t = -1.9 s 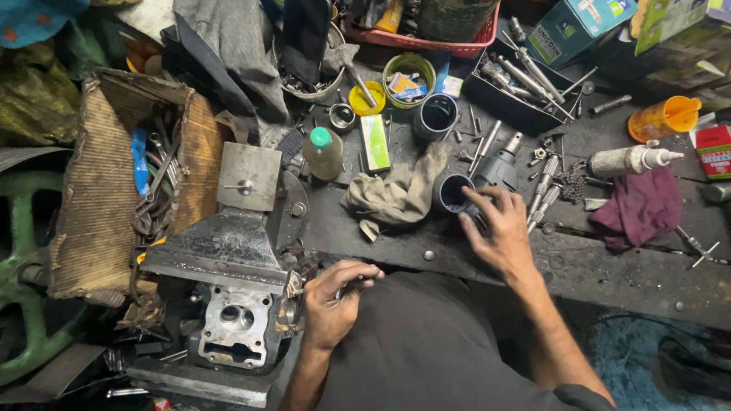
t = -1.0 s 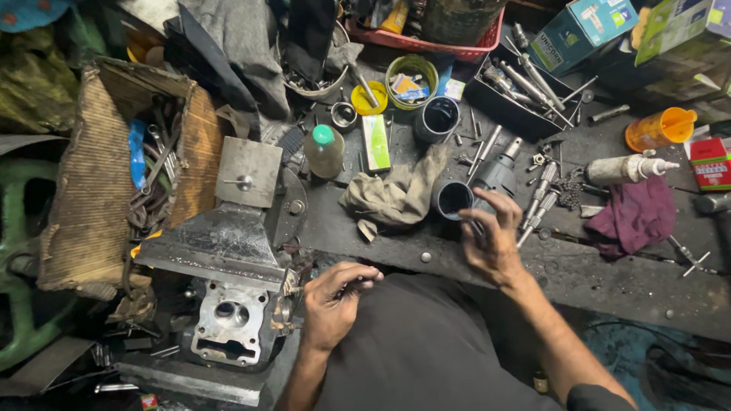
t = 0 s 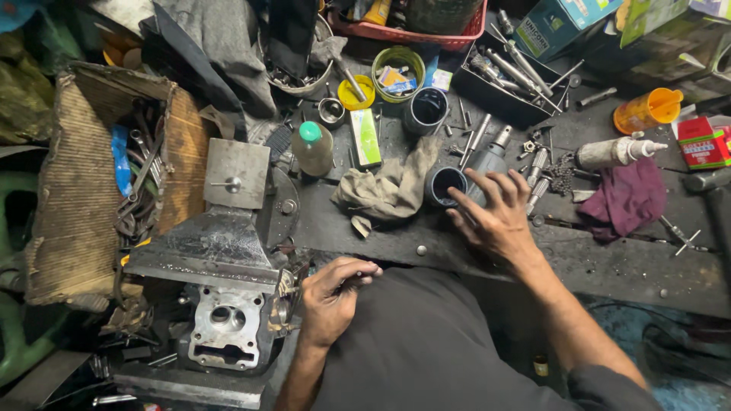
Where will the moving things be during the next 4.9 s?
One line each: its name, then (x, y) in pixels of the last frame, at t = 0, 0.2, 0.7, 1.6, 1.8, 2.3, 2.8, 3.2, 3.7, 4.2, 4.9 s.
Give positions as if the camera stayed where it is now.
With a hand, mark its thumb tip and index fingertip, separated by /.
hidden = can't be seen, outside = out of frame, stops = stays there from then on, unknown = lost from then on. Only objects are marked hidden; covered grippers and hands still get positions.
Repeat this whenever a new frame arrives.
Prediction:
left hand: (363, 274)/(370, 264) (360, 274)/(367, 266) (350, 279)/(355, 269) (355, 278)/(363, 266) (354, 278)/(362, 267) (356, 278)/(362, 267) (360, 276)/(364, 265) (360, 274)/(366, 264) (363, 276)/(375, 266) (356, 280)/(364, 268) (364, 273)/(370, 264)
right hand: (452, 213)/(450, 191) (436, 209)/(443, 194) (431, 221)/(432, 201) (425, 201)/(441, 178) (426, 198)/(439, 176) (427, 196)/(435, 177) (428, 203)/(434, 195) (432, 205)/(447, 201) (440, 209)/(445, 196) (437, 215)/(430, 201) (448, 216)/(451, 190)

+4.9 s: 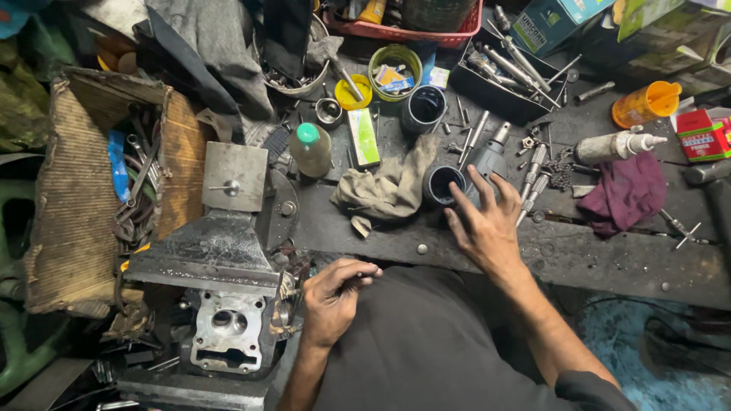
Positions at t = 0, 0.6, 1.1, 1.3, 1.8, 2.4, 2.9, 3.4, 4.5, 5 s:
right hand: (448, 214)/(450, 188) (450, 221)/(455, 201) (470, 217)/(469, 181) (468, 209)/(467, 187) (459, 215)/(457, 201) (439, 212)/(435, 192) (442, 211)/(449, 200) (496, 213)/(476, 173) (447, 222)/(455, 194) (449, 212)/(445, 200)

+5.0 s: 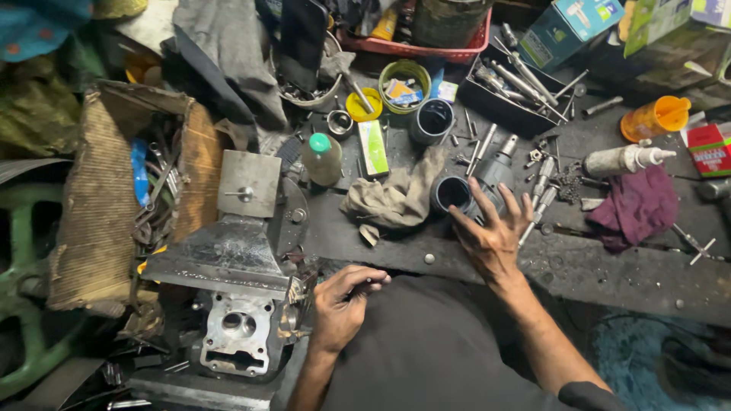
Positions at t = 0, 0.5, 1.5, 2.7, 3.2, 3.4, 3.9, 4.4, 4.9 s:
metal engine valve: (363, 284) (363, 282) hidden hidden hidden hidden (358, 340) (365, 335) (368, 334)
left hand: (371, 282)/(380, 271) (370, 280)/(378, 271) (364, 312)/(364, 310) unknown

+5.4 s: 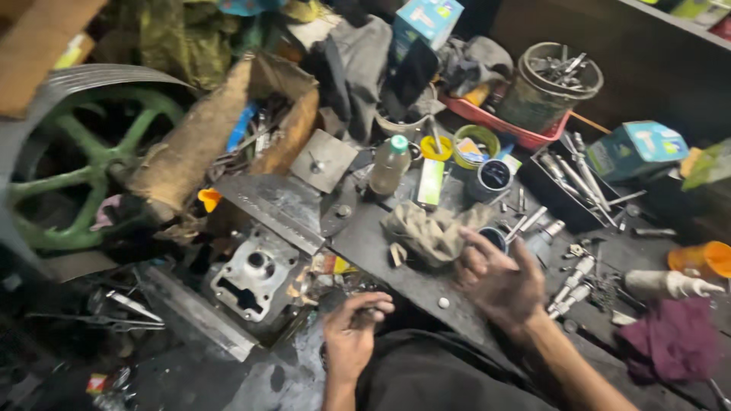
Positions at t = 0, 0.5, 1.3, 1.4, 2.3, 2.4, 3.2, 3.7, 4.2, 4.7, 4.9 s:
metal engine valve: (371, 309) (384, 306) (381, 308) (379, 309) (381, 305) (380, 305) (381, 306) (381, 308) (383, 307) (404, 291) (429, 297)
left hand: (378, 308)/(381, 296) (388, 309)/(383, 303) (382, 308)/(379, 300) (381, 308)/(377, 301) (383, 305)/(379, 300) (382, 305)/(378, 299) (384, 305)/(380, 299) (384, 306)/(381, 299) (385, 306)/(381, 299) (408, 294)/(403, 297) (432, 302)/(425, 302)
right hand: (524, 239)/(459, 233) (427, 289)/(417, 247) (493, 267)/(501, 257) (491, 265)/(512, 246) (501, 261)/(502, 244) (500, 263)/(501, 247) (496, 264)/(495, 245) (498, 262)/(495, 247) (504, 255)/(500, 239) (521, 252)/(450, 242) (517, 260)/(451, 246)

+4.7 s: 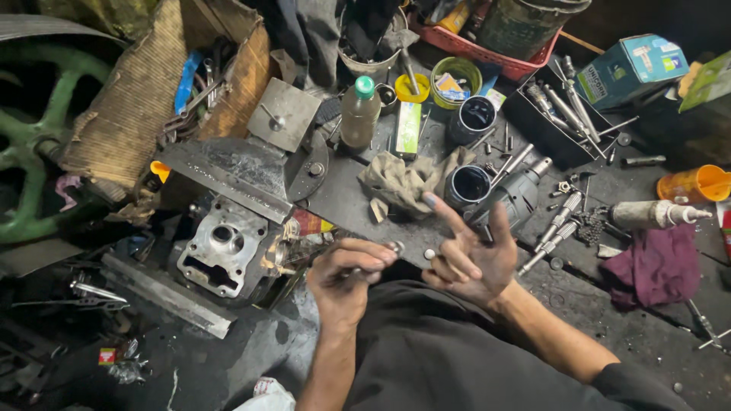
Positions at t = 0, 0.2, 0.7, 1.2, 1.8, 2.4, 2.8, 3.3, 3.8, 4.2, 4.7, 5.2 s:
metal engine valve: (377, 258) (404, 262) (408, 267) (400, 254) (398, 250) (404, 252) (402, 253) (403, 254) (405, 253) (404, 251) (399, 251) (423, 260)
left hand: (381, 261)/(377, 264) (408, 267)/(400, 268) (414, 263)/(409, 269) (398, 257)/(396, 264) (402, 259)/(390, 264) (405, 264)/(387, 262) (404, 261)/(381, 260) (404, 264)/(381, 260) (408, 261)/(385, 257) (406, 262)/(387, 256) (404, 265)/(379, 262) (426, 263)/(407, 266)
right hand: (504, 202)/(427, 198) (499, 212)/(427, 203) (492, 236)/(419, 220) (478, 268)/(418, 224) (441, 281)/(416, 222) (426, 271)/(423, 200) (438, 301)/(418, 219) (430, 271)/(421, 221) (470, 294)/(433, 232) (440, 273)/(415, 213) (427, 295)/(426, 228) (483, 274)/(420, 201)

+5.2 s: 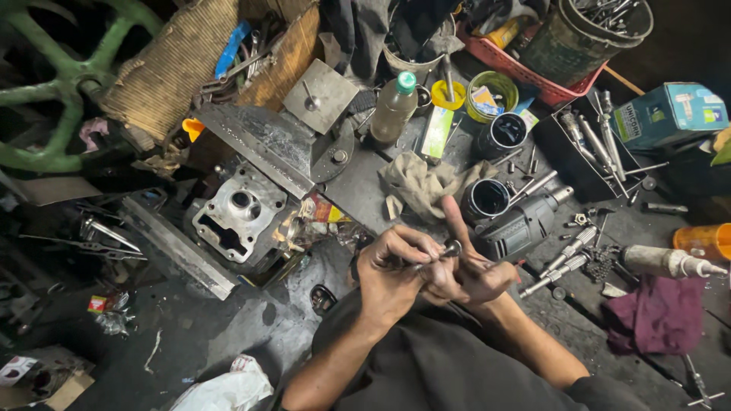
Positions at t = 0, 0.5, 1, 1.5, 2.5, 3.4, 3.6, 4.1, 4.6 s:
metal engine valve: (436, 257) (427, 254) (439, 259) (429, 252) (329, 304) (202, 198) stops
left hand: (439, 260)/(420, 260) (426, 262)/(407, 260) (436, 270)/(420, 269) (422, 258)/(410, 260) (341, 349)/(344, 351) (272, 314)/(263, 294) (276, 312)/(277, 295) (265, 302)/(264, 283) (167, 352)/(178, 335)
right hand: (493, 282)/(442, 201) (440, 299)/(440, 229) (491, 300)/(449, 226) (450, 297)/(442, 220) (358, 312)/(363, 296) (219, 203)/(203, 183) (227, 212)/(207, 192) (222, 211)/(209, 195) (228, 216)/(198, 203)

